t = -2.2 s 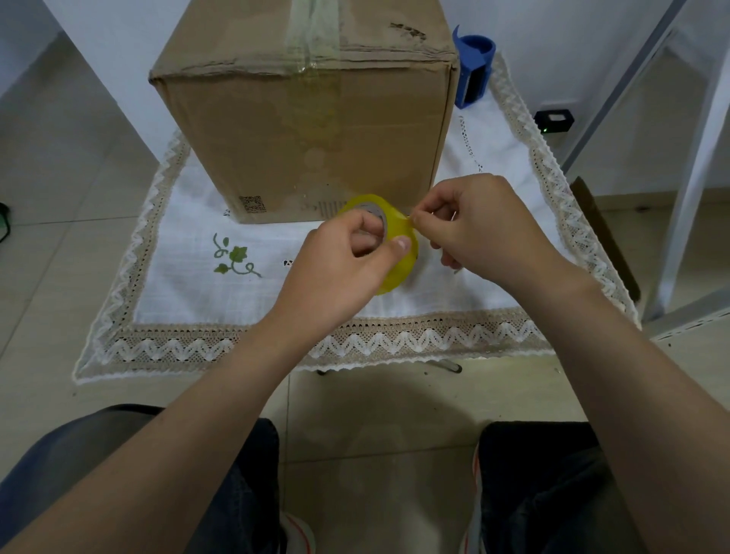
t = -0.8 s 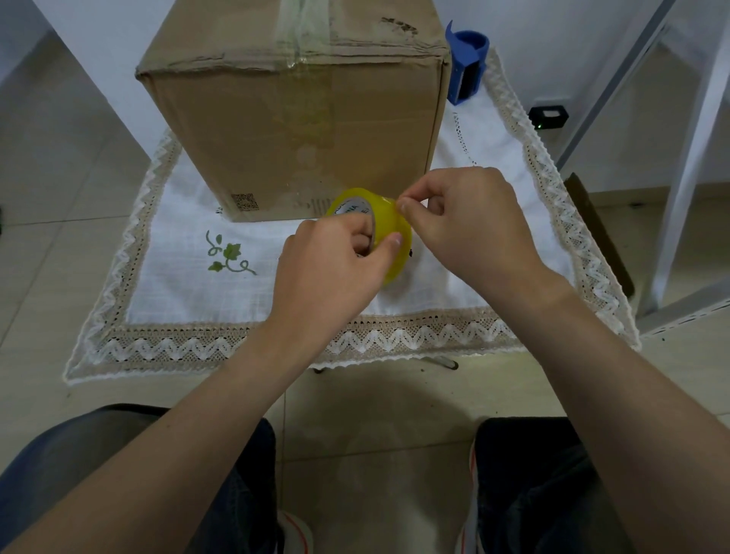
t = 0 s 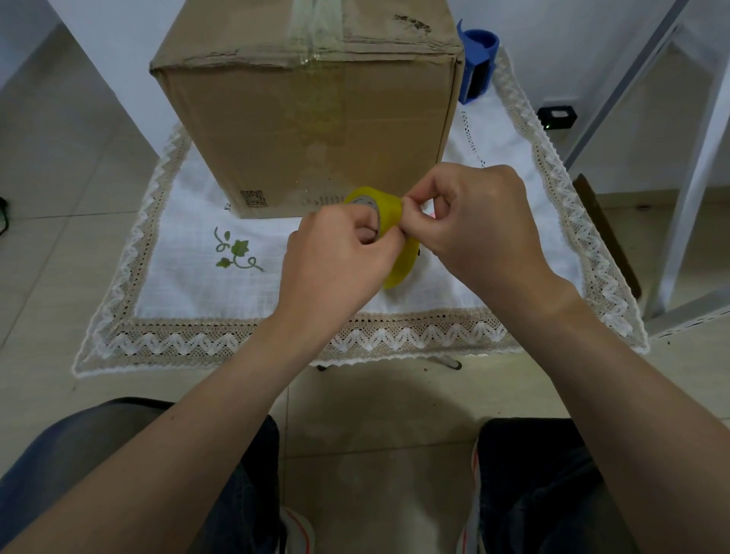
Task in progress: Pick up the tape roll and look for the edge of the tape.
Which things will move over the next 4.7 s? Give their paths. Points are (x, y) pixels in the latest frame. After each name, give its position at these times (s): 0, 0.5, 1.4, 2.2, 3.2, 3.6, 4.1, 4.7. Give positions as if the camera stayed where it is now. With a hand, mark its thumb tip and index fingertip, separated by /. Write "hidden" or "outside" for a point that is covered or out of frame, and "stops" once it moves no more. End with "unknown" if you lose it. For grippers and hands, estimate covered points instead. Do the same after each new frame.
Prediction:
yellow tape roll: (381, 234) (372, 228) (383, 236) (387, 238) (396, 247) (392, 254) (380, 266) (378, 248)
left hand: (396, 225)/(353, 254) (396, 218)/(356, 252) (402, 229)/(358, 261) (392, 202)/(366, 250) (382, 192)/(392, 213) (378, 183)/(395, 220) (386, 196)/(375, 220) (380, 195)/(383, 208)
right hand: (407, 199)/(412, 211) (398, 192)/(402, 196) (401, 194)/(398, 207) (414, 172)/(405, 179) (412, 185)/(400, 186) (405, 195)/(390, 184) (398, 202)/(387, 132) (407, 183)/(421, 106)

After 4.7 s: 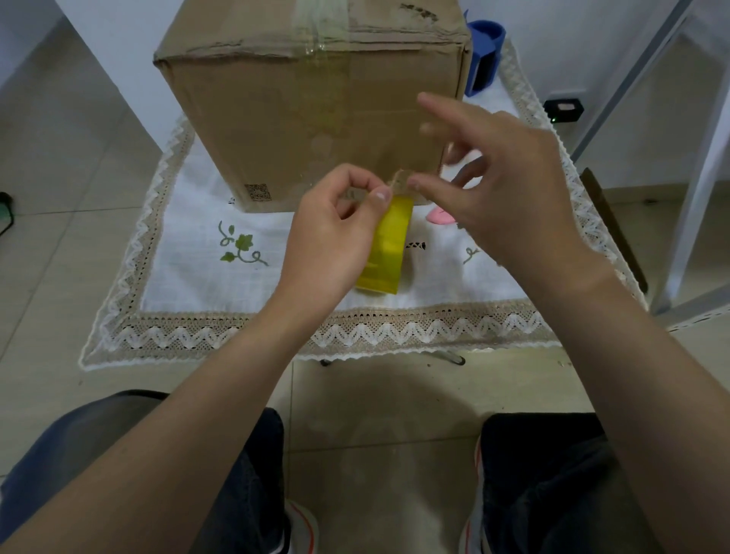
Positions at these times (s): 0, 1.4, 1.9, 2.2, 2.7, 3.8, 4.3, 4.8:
yellow tape roll: (384, 242) (387, 235) (403, 228) (398, 230) (404, 218) (429, 219) (525, 162) (527, 164)
left hand: (386, 188)/(390, 202) (389, 187)/(393, 190) (412, 203)/(397, 168) (404, 195)/(395, 173) (415, 203)/(377, 140) (392, 199)/(387, 146) (382, 192)/(407, 181) (365, 218)/(406, 200)
right hand: (414, 176)/(428, 97) (400, 186)/(392, 180) (409, 181)/(408, 182) (407, 181)/(404, 185) (408, 168)/(411, 162) (421, 197)/(430, 224) (519, 183)/(535, 181) (493, 174)/(494, 154)

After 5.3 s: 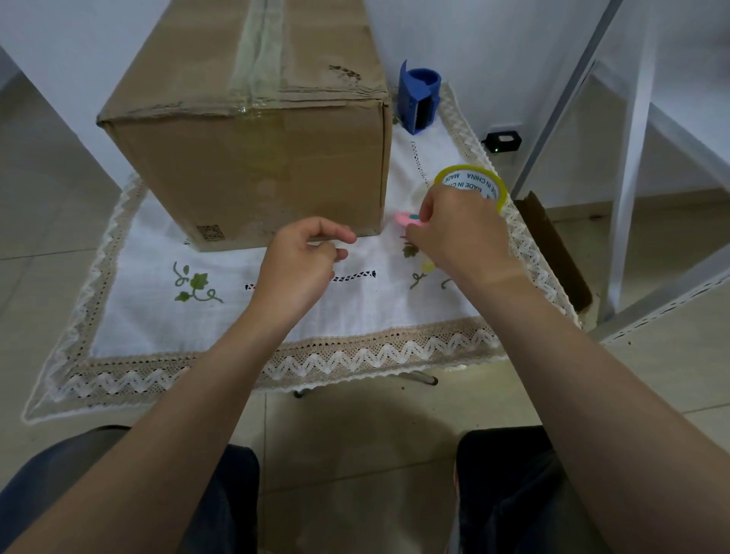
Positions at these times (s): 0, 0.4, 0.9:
small pink oval cutter: (411, 218) (407, 222) (407, 241)

